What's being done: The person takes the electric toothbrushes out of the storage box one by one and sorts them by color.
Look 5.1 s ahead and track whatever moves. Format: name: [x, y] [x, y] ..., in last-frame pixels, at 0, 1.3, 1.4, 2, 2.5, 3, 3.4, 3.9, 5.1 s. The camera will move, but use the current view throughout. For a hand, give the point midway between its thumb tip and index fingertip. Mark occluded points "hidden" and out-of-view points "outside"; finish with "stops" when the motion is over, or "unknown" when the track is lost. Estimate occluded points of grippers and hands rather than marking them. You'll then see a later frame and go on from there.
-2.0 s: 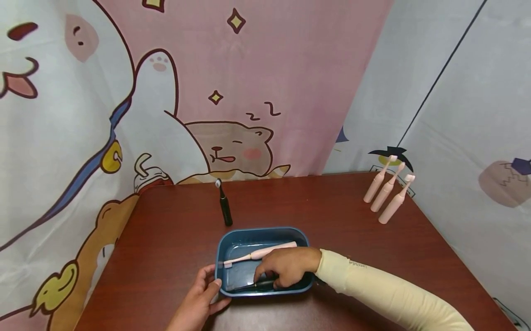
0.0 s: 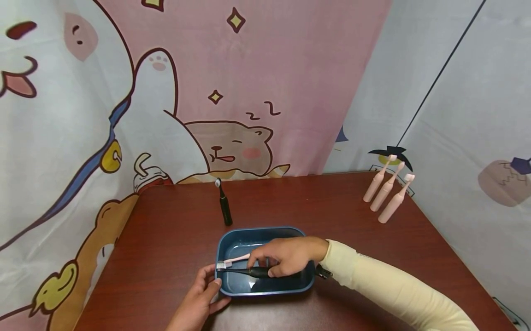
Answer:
black electric toothbrush: [259, 272] [250, 224] [251, 220] [251, 202] [247, 194] [243, 193] [241, 195] [239, 197] [237, 203]
right hand: [263, 272] [252, 224] [252, 220] [253, 202] [248, 191] [245, 192] [244, 195] [243, 198] [242, 202]

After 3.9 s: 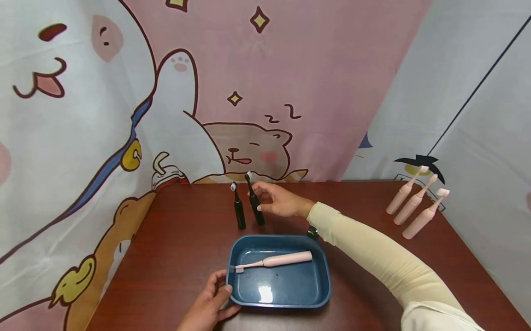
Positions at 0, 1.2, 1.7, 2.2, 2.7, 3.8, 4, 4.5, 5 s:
right hand: [258, 203] [257, 207] [257, 208] [257, 209] [257, 205] [266, 207] [264, 216] [259, 238] [263, 255]

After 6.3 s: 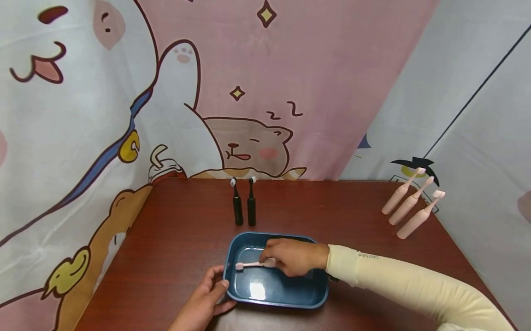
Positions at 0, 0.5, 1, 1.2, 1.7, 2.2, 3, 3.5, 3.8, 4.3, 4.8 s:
pink electric toothbrush: [273, 264] [274, 264] [277, 278] [278, 284] [277, 287] [278, 289] [274, 270] [274, 256] [277, 247] [287, 239] [302, 231]
right hand: [271, 265] [276, 266] [282, 277] [286, 284] [288, 288] [288, 289] [282, 271] [282, 260] [285, 254] [293, 245] [306, 237]

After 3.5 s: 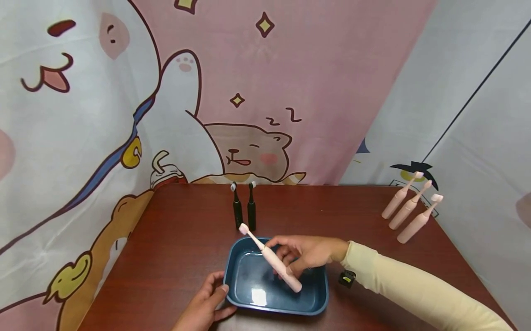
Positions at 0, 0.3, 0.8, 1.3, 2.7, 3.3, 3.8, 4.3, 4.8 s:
pink electric toothbrush: [273, 259] [276, 250] [286, 242] [301, 234] [354, 216] [398, 217] [415, 222] [421, 222] [428, 223]
right hand: [282, 263] [284, 257] [293, 248] [305, 241] [357, 222] [398, 224] [416, 228] [421, 227] [427, 228]

